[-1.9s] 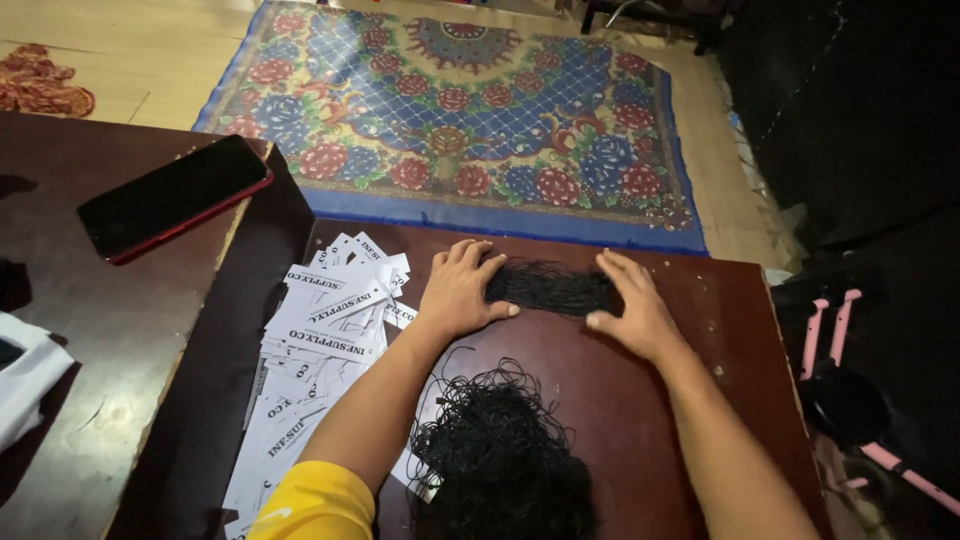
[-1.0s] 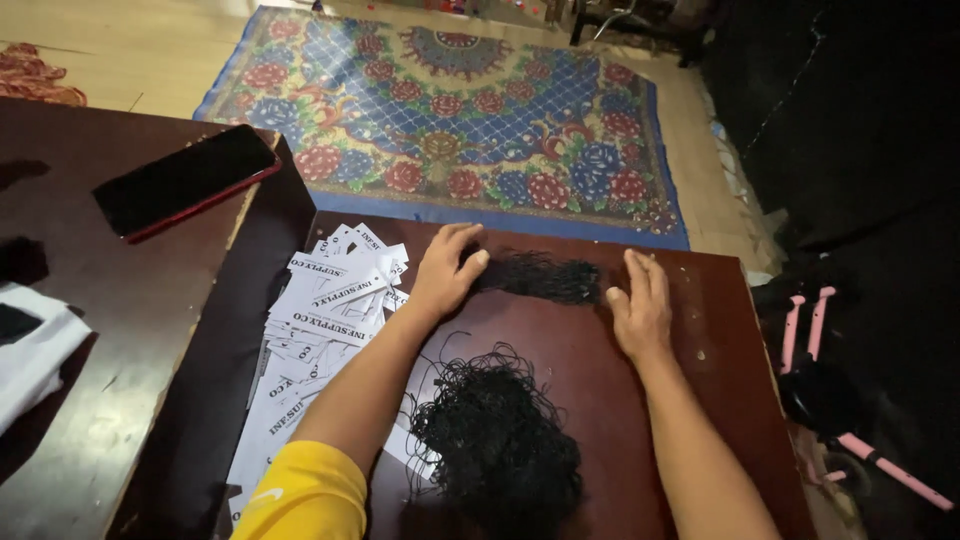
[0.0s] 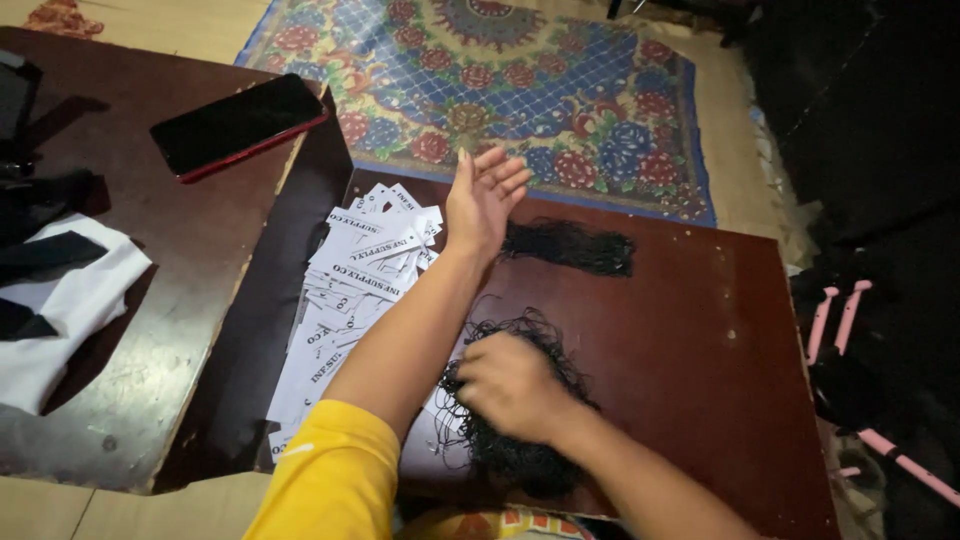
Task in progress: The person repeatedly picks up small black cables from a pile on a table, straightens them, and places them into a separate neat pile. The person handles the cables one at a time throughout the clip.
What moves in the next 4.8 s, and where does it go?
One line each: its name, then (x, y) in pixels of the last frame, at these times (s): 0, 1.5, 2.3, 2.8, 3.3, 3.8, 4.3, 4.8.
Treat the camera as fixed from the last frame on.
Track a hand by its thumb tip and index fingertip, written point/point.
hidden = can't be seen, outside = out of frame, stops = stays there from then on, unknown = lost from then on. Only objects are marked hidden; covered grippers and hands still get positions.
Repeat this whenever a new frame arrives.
white paper tag: hidden (491, 324) (427, 289) stops
white paper tag: (447, 424) (447, 424) (449, 390) (454, 370) (401, 362) hidden hidden hidden
left hand: (460, 152)/(500, 150) (515, 310)/(517, 294) (446, 355)/(435, 306) (451, 382)/(432, 364) (407, 302)/(385, 281) (536, 305)/(543, 293) (511, 317)/(508, 308) (515, 316)/(509, 308)
right hand: (460, 386)/(458, 373) (507, 314)/(511, 308) (481, 386)/(468, 364) (509, 369)/(494, 359) (507, 371)/(495, 361) (582, 305)/(576, 291) (586, 313)/(583, 301) (583, 314)/(577, 305)

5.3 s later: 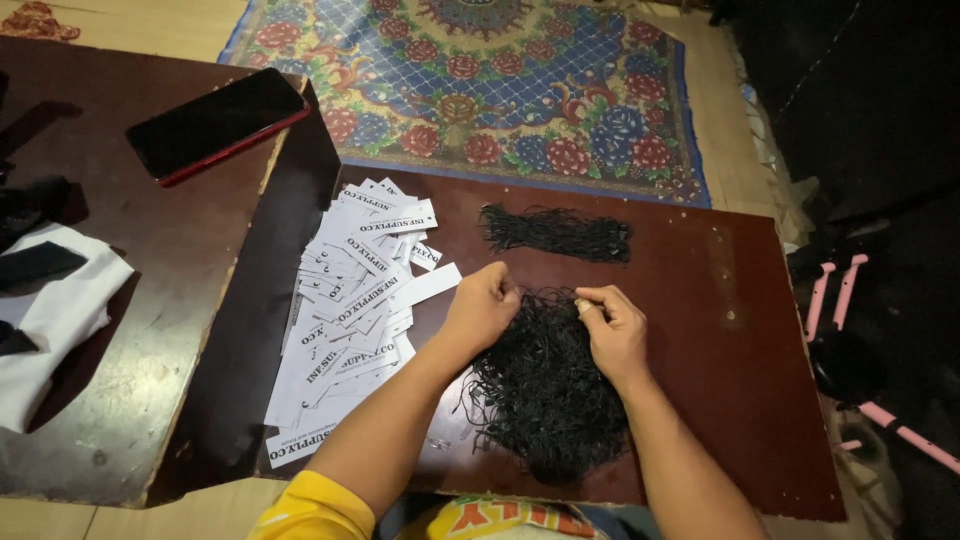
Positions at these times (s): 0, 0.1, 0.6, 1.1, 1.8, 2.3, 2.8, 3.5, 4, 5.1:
thin black cable: hidden hidden (560, 295) (540, 302) (541, 297) (564, 305) (550, 271) (553, 270) (551, 262) hidden
left hand: (512, 297)/(506, 298) (513, 296)/(514, 286) (527, 311)/(535, 304) (528, 316)/(533, 308) (541, 298)/(546, 271) (549, 319)/(556, 313) (486, 272)/(476, 270) (475, 276)/(481, 268) (483, 274)/(487, 261) (521, 345)/(523, 329)
right hand: (583, 302)/(577, 293) (589, 300)/(584, 289) (603, 303)/(594, 291) (609, 473)/(598, 466) (538, 312)/(552, 282) (583, 283)/(578, 288) (616, 282)/(617, 278) (629, 294)/(619, 282) (620, 296)/(613, 279) (554, 313)/(554, 316)

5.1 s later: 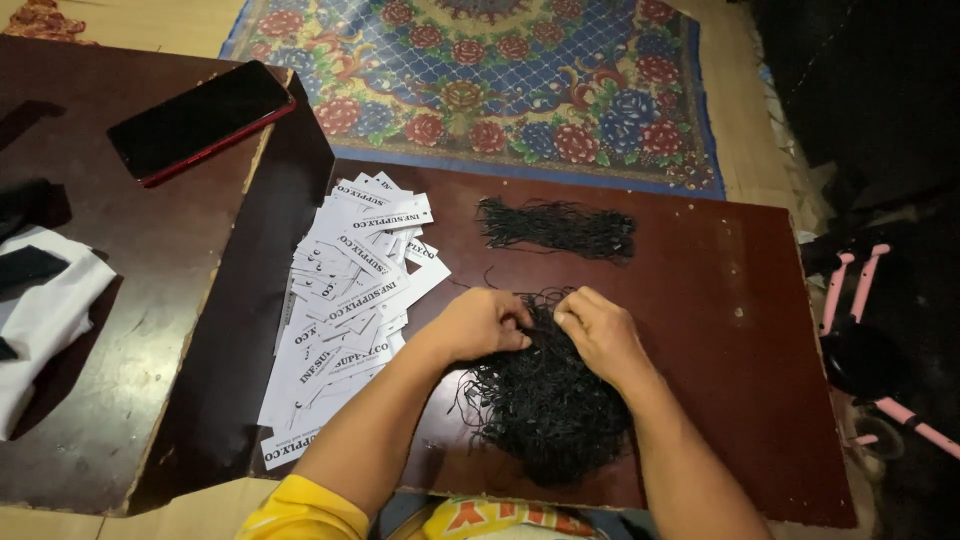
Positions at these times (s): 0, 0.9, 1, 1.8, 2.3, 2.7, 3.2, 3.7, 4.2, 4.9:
thin black cable: (543, 312) (563, 315) (577, 315) (554, 274) (563, 270) (558, 270) (561, 271) (554, 266) (565, 259) (559, 259)
left hand: (524, 344)/(526, 328) (571, 340)/(572, 291) (569, 341)/(572, 335) (495, 276)/(488, 273) (489, 272)/(496, 268) (489, 277)/(493, 270) (498, 279)/(507, 265) (488, 280)/(484, 257) (523, 291)/(526, 259) (524, 303)/(512, 270)
right hand: (557, 312)/(557, 315) (564, 308)/(561, 306) (587, 294)/(583, 295) (619, 287)/(617, 277) (639, 287)/(631, 278) (627, 294)/(620, 283) (626, 295)/(621, 283) stops

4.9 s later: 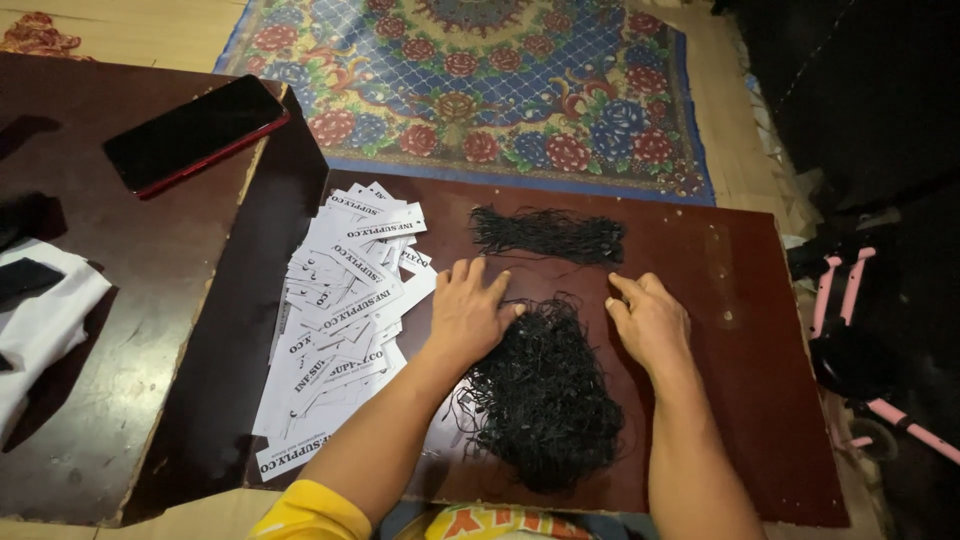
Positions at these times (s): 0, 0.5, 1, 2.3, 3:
left hand: (518, 308)/(505, 276) (511, 295)/(491, 256) (509, 292)/(491, 251) (525, 346)/(526, 332) (545, 333)/(558, 316)
right hand: (612, 302)/(613, 282) (609, 299)/(616, 273) (610, 299)/(618, 268) (539, 351)/(535, 350) (554, 336)/(551, 329)

